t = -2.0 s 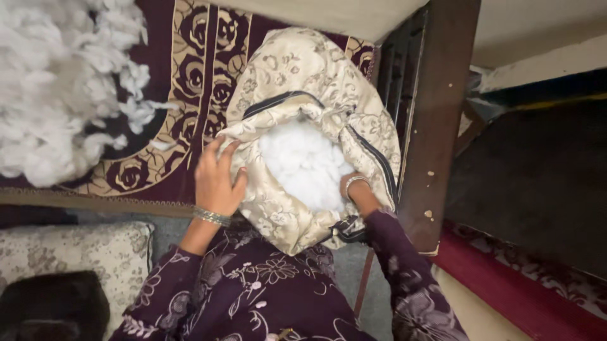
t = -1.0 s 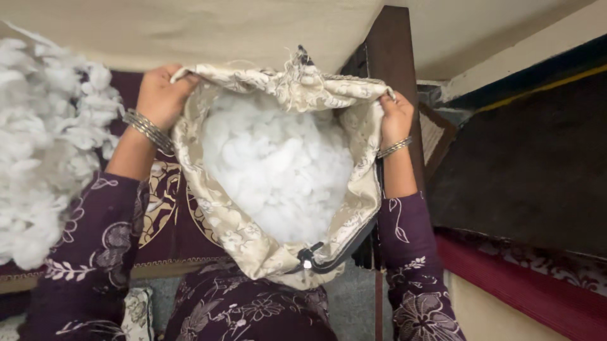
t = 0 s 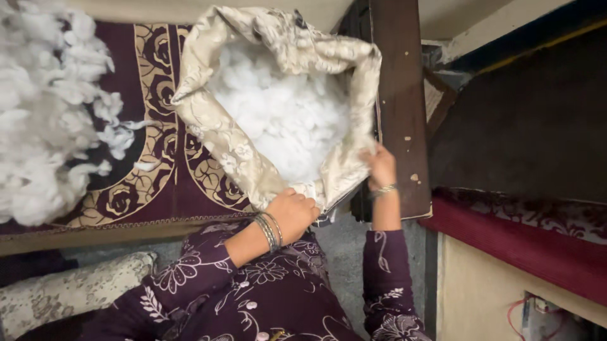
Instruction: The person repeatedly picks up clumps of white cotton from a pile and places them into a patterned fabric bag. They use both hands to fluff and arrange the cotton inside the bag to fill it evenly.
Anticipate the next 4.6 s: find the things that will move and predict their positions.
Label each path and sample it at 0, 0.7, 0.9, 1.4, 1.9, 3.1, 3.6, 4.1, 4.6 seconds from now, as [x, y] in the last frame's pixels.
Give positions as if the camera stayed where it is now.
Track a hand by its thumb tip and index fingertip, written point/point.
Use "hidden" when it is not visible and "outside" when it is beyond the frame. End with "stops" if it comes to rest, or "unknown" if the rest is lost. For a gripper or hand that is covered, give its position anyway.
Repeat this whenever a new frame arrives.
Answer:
cream floral fabric bag: [283, 109] [302, 121] stops
clump of white cotton: hidden hidden hidden hidden outside [28, 180] [46, 185] [63, 185] [115, 230]
left hand: [306, 219]/[310, 216] [252, 201]/[260, 184] [196, 200]/[192, 181] [82, 260]/[32, 238] [7, 308]/outside [5, 202]/[12, 175] [48, 182]/[43, 185] [58, 187]/[55, 166] [98, 225]/[115, 211]
right hand: [359, 152]/[362, 138] [386, 145]/[401, 131] [297, 150]/[303, 129] [118, 220]/[108, 193] [82, 252]/[67, 225] [87, 196]/[102, 183] [79, 204]/[86, 193] [115, 214]/[118, 202] [150, 234]/[157, 217]

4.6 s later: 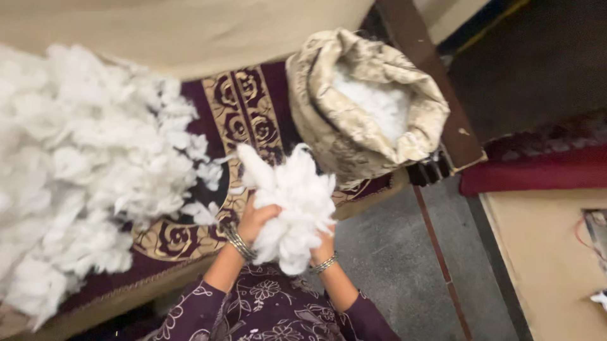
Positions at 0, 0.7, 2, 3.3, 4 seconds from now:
clump of white cotton: [292, 208] [381, 137] [357, 117] [340, 122] [333, 117]
left hand: [278, 208]/[283, 197] [379, 173]/[380, 135] [367, 129]/[366, 133] [348, 159]/[323, 108] [306, 136]/[306, 127]
right hand: [303, 220]/[303, 206] [388, 161]/[388, 152] [382, 95]/[390, 85] [346, 156]/[336, 146] [353, 135]/[365, 86]

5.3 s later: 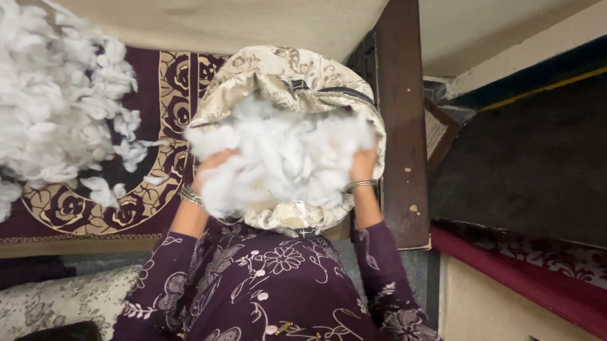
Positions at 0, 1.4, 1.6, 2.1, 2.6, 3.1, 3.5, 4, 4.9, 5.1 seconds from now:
clump of white cotton: [285, 161] [307, 175] [303, 157] [306, 160] [307, 165] [306, 162] [299, 154] [319, 145] [299, 149] [302, 153]
left hand: [251, 174]/[233, 152] [300, 177]/[297, 157] [290, 165]/[282, 139] [283, 168]/[271, 172] [294, 174]/[295, 174] [302, 186]/[302, 182] [292, 194]/[289, 163] [288, 177]/[270, 133] [283, 175]/[284, 161] [276, 177]/[282, 173]
right hand: [346, 151]/[346, 135] [331, 149]/[336, 143] [311, 172]/[319, 148] [335, 159]/[349, 126] [335, 138]/[339, 140] [329, 156]/[328, 150] [295, 207]/[301, 182] [344, 153]/[341, 139] [299, 181]/[296, 166] [315, 163]/[331, 140]

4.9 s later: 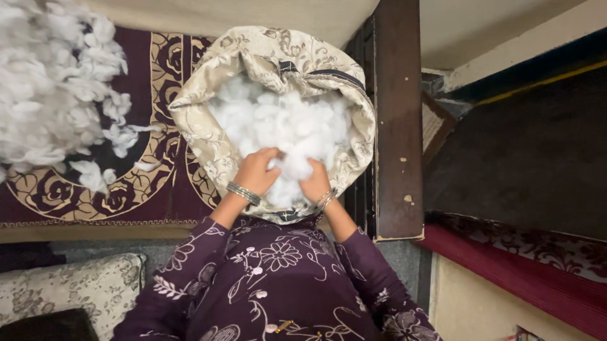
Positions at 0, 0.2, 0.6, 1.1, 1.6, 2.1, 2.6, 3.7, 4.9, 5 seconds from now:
clump of white cotton: [299, 142] [302, 146] [282, 149] [298, 140] [299, 145] [286, 154] [299, 148] [305, 147] [291, 152] [296, 156]
left hand: [283, 169]/[284, 155] [276, 171]/[281, 167] [262, 153]/[266, 136] [276, 172]/[267, 137] [272, 173]/[263, 157] [248, 149]/[252, 160] [296, 184]/[297, 156] [268, 162]/[254, 148] [284, 182]/[287, 160] [288, 184]/[292, 159]
right hand: [298, 175]/[295, 160] [315, 156]/[331, 133] [289, 178]/[287, 145] [319, 154]/[316, 141] [332, 147]/[334, 130] [336, 150]/[343, 137] [311, 175]/[309, 164] [347, 146]/[356, 129] [297, 163]/[297, 142] [293, 162]/[294, 150]

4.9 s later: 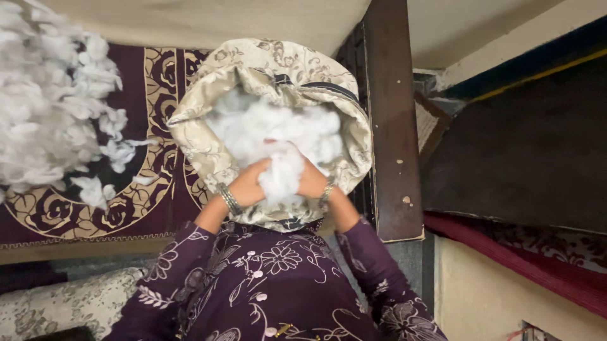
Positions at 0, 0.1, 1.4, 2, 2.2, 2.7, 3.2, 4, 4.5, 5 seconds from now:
clump of white cotton: [283, 156] [287, 160] [283, 159] [285, 153] [283, 133] [280, 141] [277, 147] [275, 143] [278, 141] [283, 147]
left hand: [276, 186]/[279, 164] [281, 189]/[283, 164] [257, 177]/[243, 162] [282, 166]/[275, 152] [276, 155]/[271, 148] [250, 163]/[250, 156] [251, 160]/[249, 149] [249, 169]/[251, 155] [285, 171]/[277, 162] [279, 178]/[271, 154]
right hand: [288, 167]/[288, 146] [285, 166]/[285, 154] [331, 138]/[330, 130] [294, 161]/[305, 142] [282, 186]/[303, 149] [327, 146]/[335, 132] [299, 166]/[297, 155] [304, 151]/[310, 142] [293, 165]/[287, 155] [299, 169]/[296, 166]

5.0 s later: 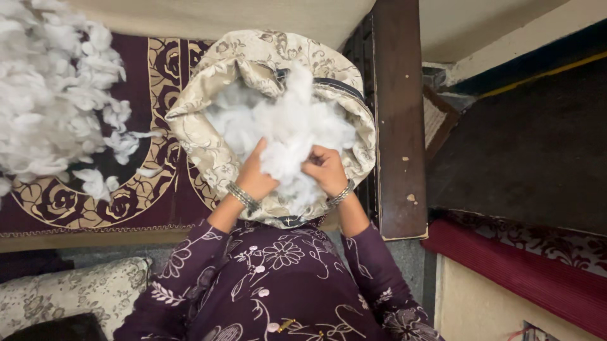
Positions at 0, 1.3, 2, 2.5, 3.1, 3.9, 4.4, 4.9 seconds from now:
cream floral fabric bag: [273, 128] [273, 128] [310, 127] [326, 68] [327, 83] [335, 86] [314, 119] [310, 119]
left hand: [284, 171]/[277, 148] [280, 197]/[295, 168] [299, 16]/[297, 11] outside [357, 26]/[382, 15] [360, 32]/[384, 26] [307, 218]/[300, 199] [300, 241]/[293, 234]
right hand: [305, 163]/[302, 160] [295, 182]/[309, 143] [299, 152]/[292, 129] [334, 55]/[342, 39] [298, 131]/[281, 117] [336, 100]/[343, 89] [337, 130]/[355, 113] [320, 100]/[333, 86]

